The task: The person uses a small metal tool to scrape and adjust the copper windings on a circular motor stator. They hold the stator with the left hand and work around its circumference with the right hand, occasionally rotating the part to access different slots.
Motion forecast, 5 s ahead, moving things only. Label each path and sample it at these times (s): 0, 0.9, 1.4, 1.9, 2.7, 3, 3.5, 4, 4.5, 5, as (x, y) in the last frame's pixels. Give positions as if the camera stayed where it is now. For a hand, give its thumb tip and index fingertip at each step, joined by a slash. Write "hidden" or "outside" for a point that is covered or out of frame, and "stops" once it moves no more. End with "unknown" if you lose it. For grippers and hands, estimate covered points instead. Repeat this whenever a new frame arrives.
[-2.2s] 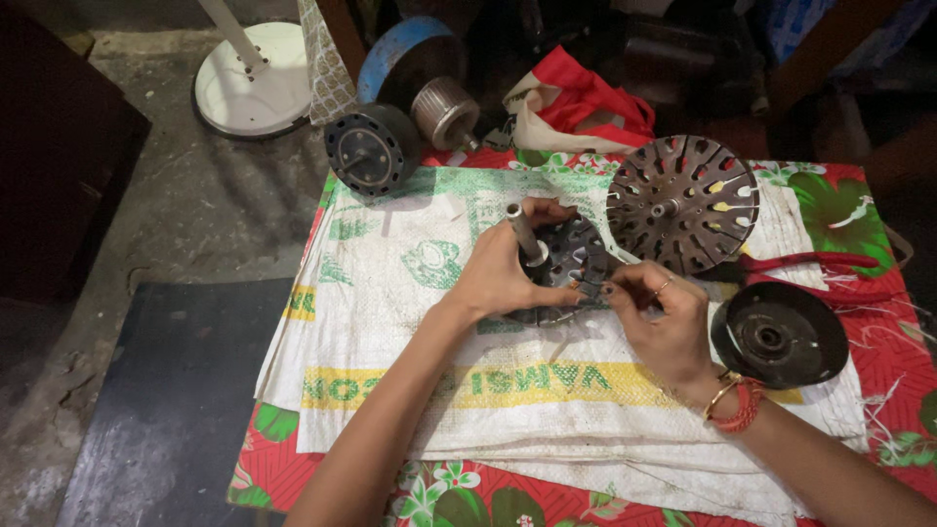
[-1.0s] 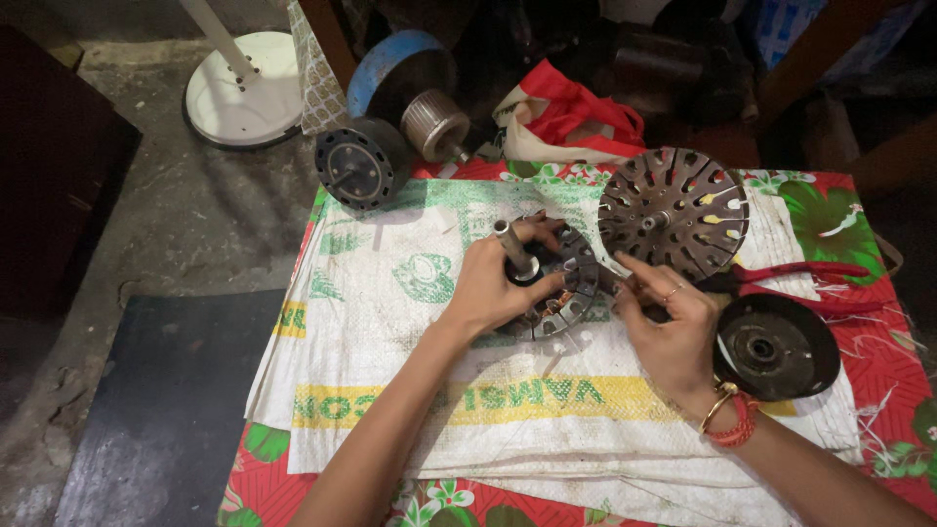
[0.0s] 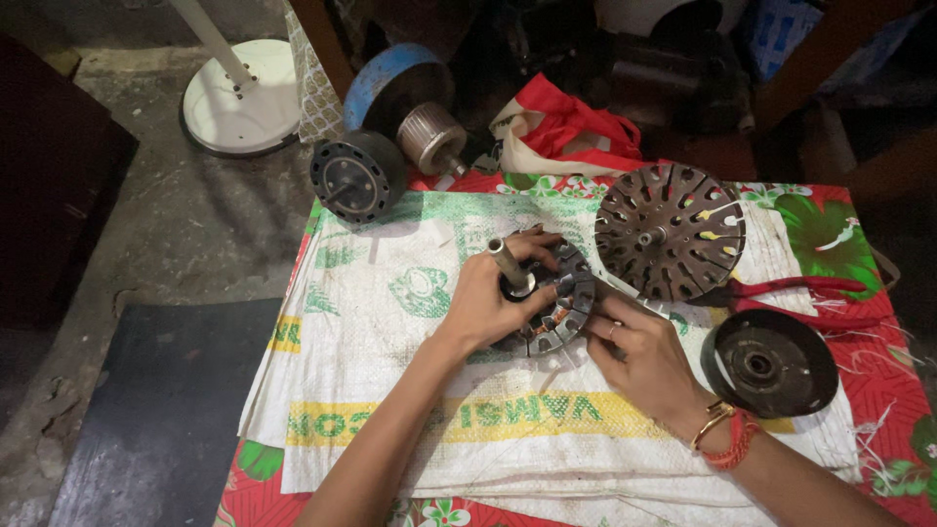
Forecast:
left hand: (552, 294)/(550, 266) (563, 302)/(545, 263) (552, 286)/(541, 249) (553, 289)/(542, 257) (554, 295)/(544, 258) (556, 296)/(547, 259) (570, 328)/(551, 236) (561, 309)/(531, 289) (561, 300)/(525, 293) (560, 319)/(528, 295)
right hand: (593, 340)/(586, 326) (610, 358)/(583, 341) (608, 333)/(585, 327) (632, 332)/(617, 321) (624, 323)/(612, 308) (621, 322)/(595, 304) (602, 340)/(569, 305) (610, 332)/(584, 302) (628, 321)/(601, 295) (637, 329)/(600, 310)

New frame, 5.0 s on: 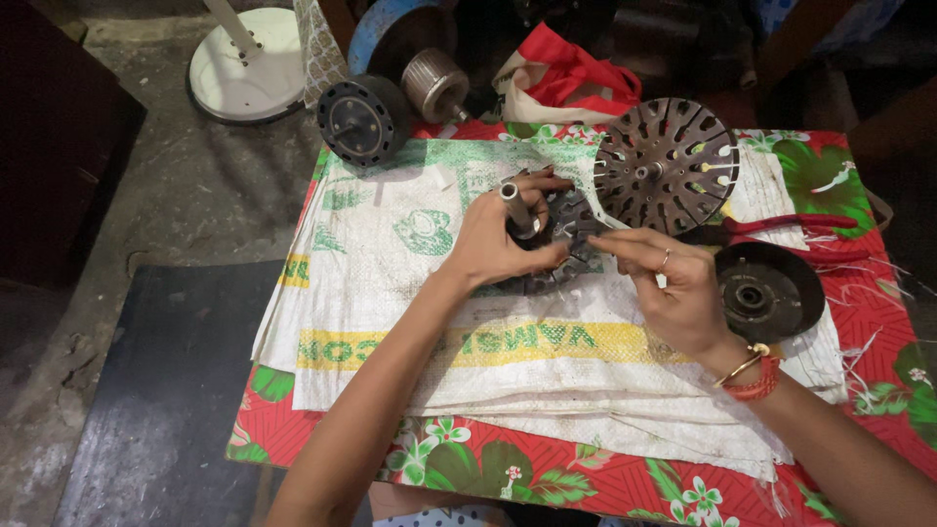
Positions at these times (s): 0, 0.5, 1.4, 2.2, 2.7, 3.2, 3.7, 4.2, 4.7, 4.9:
left hand: (559, 252)/(529, 230) (562, 237)/(527, 232) (558, 234)/(533, 232) (553, 228)/(532, 229) (549, 235)/(535, 222) (562, 253)/(552, 170) (558, 237)/(551, 180) (557, 228)/(547, 201) (561, 236)/(544, 228) (562, 234)/(533, 230)
right hand: (634, 261)/(598, 240) (632, 253)/(604, 231) (632, 257)/(609, 231) (615, 274)/(592, 267) (619, 264)/(591, 257) (639, 265)/(580, 244) (638, 258)/(614, 226) (617, 258)/(602, 234) (616, 255)/(606, 232) (612, 261)/(600, 236)

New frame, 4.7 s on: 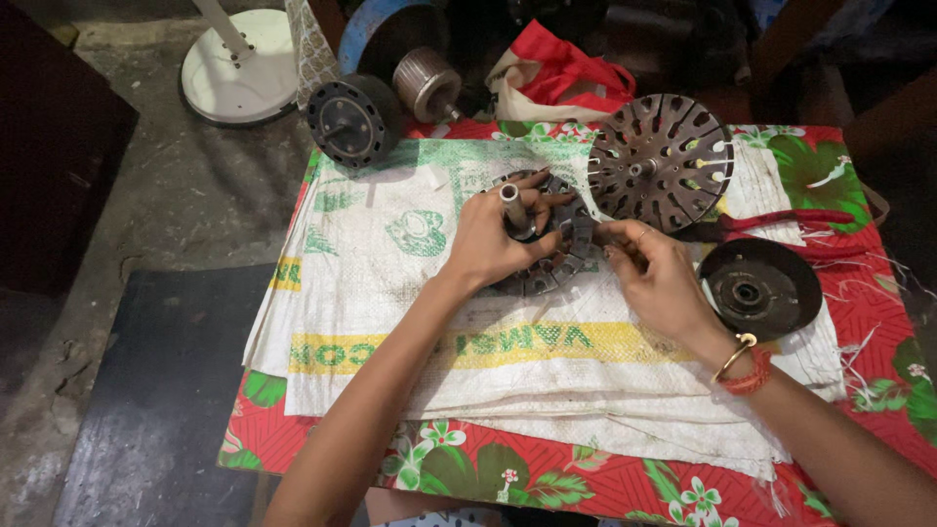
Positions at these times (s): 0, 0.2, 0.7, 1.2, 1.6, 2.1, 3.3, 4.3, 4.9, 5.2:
left hand: (554, 235)/(536, 228) (554, 233)/(526, 230) (548, 218)/(529, 223) (560, 239)/(521, 229) (562, 237)/(523, 228) (558, 236)/(521, 228) (553, 225)/(525, 223) (552, 226)/(518, 208) (550, 224)/(511, 218) (549, 226)/(510, 218)
right hand: (609, 253)/(600, 230) (605, 259)/(593, 235) (577, 298)/(575, 277) (594, 315)/(579, 293) (642, 275)/(621, 256) (659, 246)/(655, 216) (631, 259)/(597, 239) (624, 247)/(609, 231) (610, 268)/(594, 241) (607, 260)/(599, 223)

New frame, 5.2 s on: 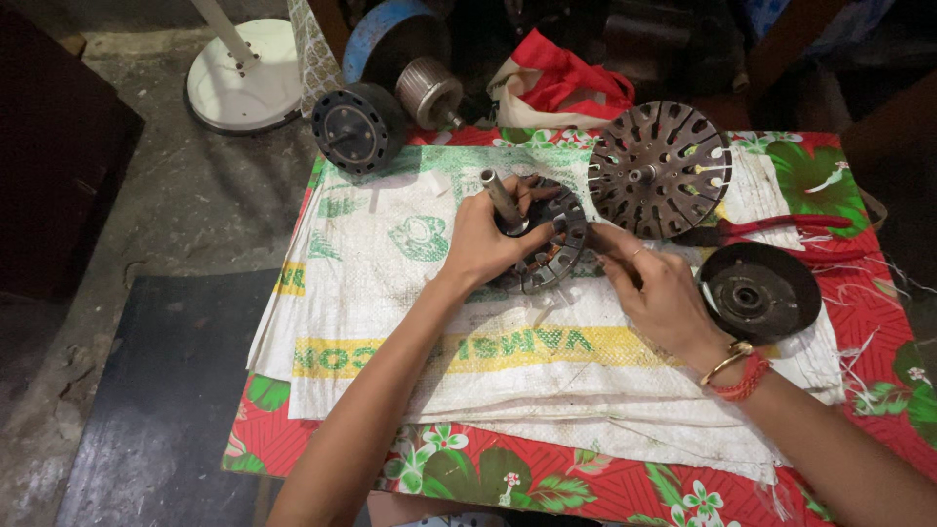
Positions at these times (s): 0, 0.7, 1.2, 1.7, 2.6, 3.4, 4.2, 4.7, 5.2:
left hand: (549, 230)/(510, 222) (541, 226)/(524, 211) (543, 228)/(528, 207) (539, 231)/(527, 202) (562, 245)/(524, 200) (546, 227)/(523, 203) (530, 205)/(534, 192) (545, 216)/(532, 202) (554, 237)/(527, 204)
right hand: (606, 263)/(598, 226) (608, 270)/(594, 257) (597, 284)/(588, 267) (609, 277)/(590, 257) (593, 291)/(568, 245) (619, 259)/(594, 229) (589, 308)/(581, 285) (605, 275)/(602, 260) (601, 285)/(589, 264)

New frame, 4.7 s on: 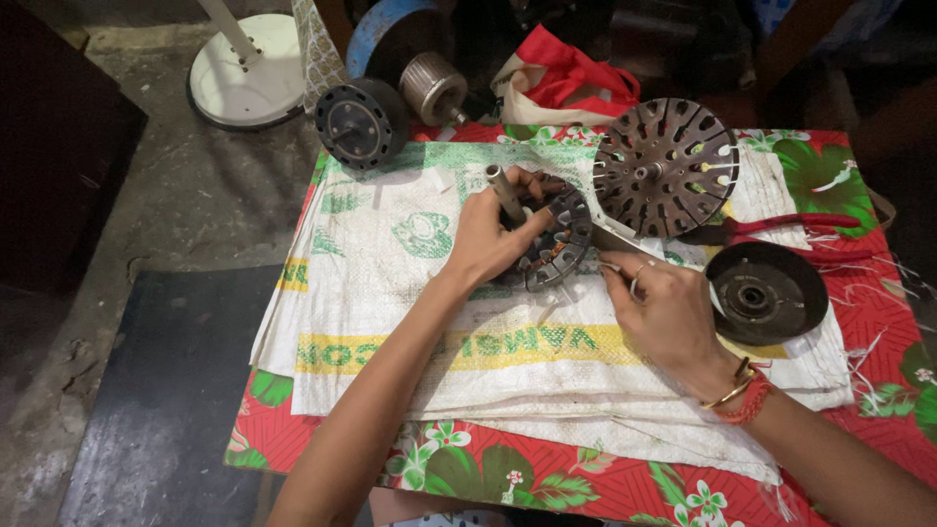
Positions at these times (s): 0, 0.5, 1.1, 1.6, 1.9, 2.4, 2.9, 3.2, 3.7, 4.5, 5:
left hand: (550, 214)/(536, 199) (558, 235)/(531, 202) (561, 235)/(532, 202) (563, 245)/(529, 151) (568, 236)/(511, 147) (551, 222)/(528, 166) (553, 223)/(532, 175) (551, 222)/(531, 178) (551, 225)/(540, 197) (546, 227)/(546, 219) (548, 223)/(545, 211)
right hand: (609, 274)/(606, 258) (605, 283)/(593, 262) (631, 266)/(597, 260) (704, 250)/(596, 237) (699, 264)/(579, 239) (648, 321)/(591, 337) (679, 222)/(644, 214) (658, 219)/(618, 201) (617, 263)/(602, 219) (605, 284)/(595, 255) (583, 310)/(581, 289)

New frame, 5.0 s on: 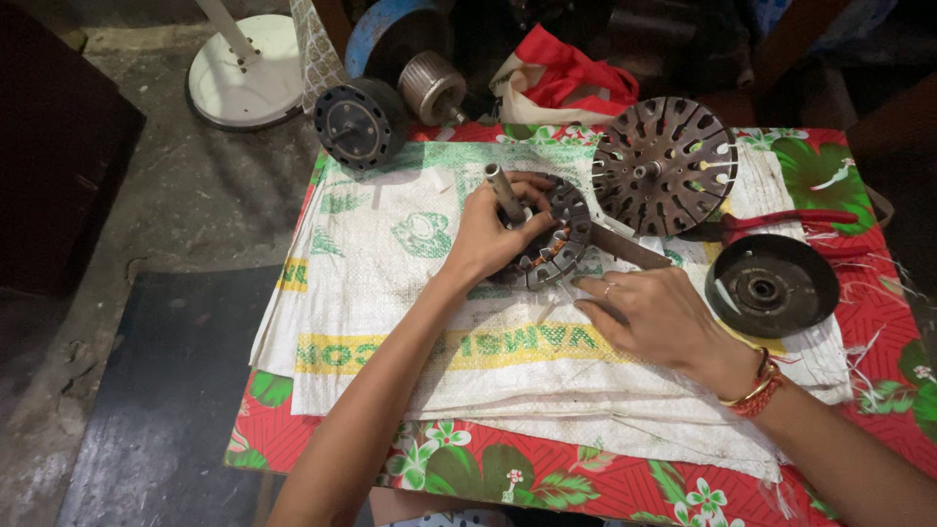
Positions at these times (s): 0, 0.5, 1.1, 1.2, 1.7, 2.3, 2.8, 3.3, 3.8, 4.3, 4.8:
left hand: (548, 221)/(545, 209) (548, 227)/(550, 202) (561, 254)/(547, 183) (565, 252)/(548, 184) (570, 240)/(536, 171) (579, 237)/(499, 141) (582, 232)/(507, 148) (559, 215)/(509, 146) (560, 220)/(510, 145) (559, 223)/(508, 144) (566, 228)/(509, 146)
right hand: (583, 308)/(581, 287) (619, 266)/(615, 260) (605, 291)/(579, 240) (598, 300)/(576, 242) (650, 299)/(578, 240) (589, 314)/(589, 242) (591, 305)/(582, 248) (627, 260)/(612, 241) (609, 258)/(597, 212) (603, 263)/(595, 240) (603, 271)/(595, 251)

